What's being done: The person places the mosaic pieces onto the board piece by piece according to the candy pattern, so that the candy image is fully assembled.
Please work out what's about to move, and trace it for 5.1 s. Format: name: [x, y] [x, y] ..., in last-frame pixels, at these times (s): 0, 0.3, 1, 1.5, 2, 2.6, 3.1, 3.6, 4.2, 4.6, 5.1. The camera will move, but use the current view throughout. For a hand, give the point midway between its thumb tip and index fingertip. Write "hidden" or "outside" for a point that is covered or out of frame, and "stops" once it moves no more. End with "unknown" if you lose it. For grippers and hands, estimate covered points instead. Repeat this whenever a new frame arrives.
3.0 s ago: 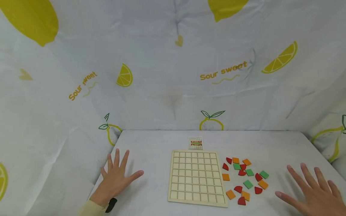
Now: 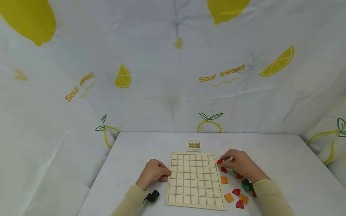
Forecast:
red quarter-circle piece: [220, 162] [215, 165] [214, 170] stops
orange square piece: [261, 187] [261, 187] [261, 187] [261, 187] [261, 187] [261, 187] [261, 187] [261, 185] [263, 184] [241, 171] [221, 172]
right hand: [224, 163] [220, 166] [219, 172] [218, 172] [218, 172] [251, 172] [266, 188] [267, 189] [270, 187] [248, 175] [228, 175]

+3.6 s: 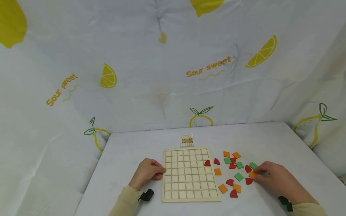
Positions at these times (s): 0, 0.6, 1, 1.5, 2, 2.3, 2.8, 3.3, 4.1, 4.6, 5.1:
orange square piece: [253, 175] [255, 173] [233, 163] [214, 165] [209, 168] stops
right hand: [258, 178] [261, 176] [240, 166] [220, 168] [215, 170] [214, 171] [214, 172] [216, 170] [238, 160] [247, 177] [244, 197]

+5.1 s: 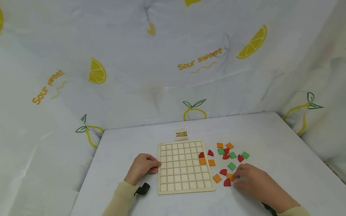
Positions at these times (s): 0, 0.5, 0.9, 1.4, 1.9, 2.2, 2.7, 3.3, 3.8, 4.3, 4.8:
red quarter-circle piece: [226, 157] [226, 157] [226, 157] [226, 157] [226, 157] [226, 159] [224, 159] [224, 158] [210, 159] [207, 164] [204, 167]
right hand: [237, 185] [229, 191] [228, 192] [233, 164] [232, 162] [231, 163] [229, 162] [229, 161] [217, 162] [212, 168] [211, 170]

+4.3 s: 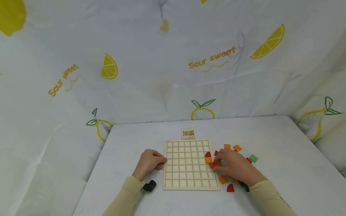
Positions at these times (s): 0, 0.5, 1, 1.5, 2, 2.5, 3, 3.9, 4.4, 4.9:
right hand: [218, 169] [216, 171] [216, 171] [227, 159] [242, 153] [245, 154] [246, 155] [245, 155] [239, 157] [230, 172]

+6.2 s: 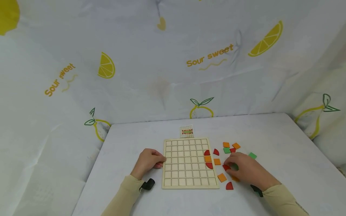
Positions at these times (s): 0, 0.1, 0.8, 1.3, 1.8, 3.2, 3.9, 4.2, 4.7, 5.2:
red quarter-circle piece: [227, 167] [226, 167] [206, 152] [199, 153] stops
green square piece: [252, 156] [252, 156] [252, 156] [252, 156] [252, 156] [252, 156] [253, 156] [253, 155] [226, 150] [207, 154]
right hand: [230, 172] [229, 171] [210, 155] [204, 155] [204, 156] [252, 155] [260, 158] [260, 157] [233, 154] [213, 157]

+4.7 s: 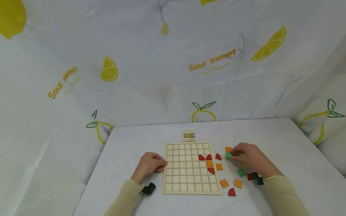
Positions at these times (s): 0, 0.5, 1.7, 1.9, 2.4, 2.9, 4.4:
green square piece: [228, 154] [209, 158] [202, 164] stops
right hand: [235, 158] [215, 161] [208, 167] [208, 167] [208, 165] [215, 162] [260, 179]

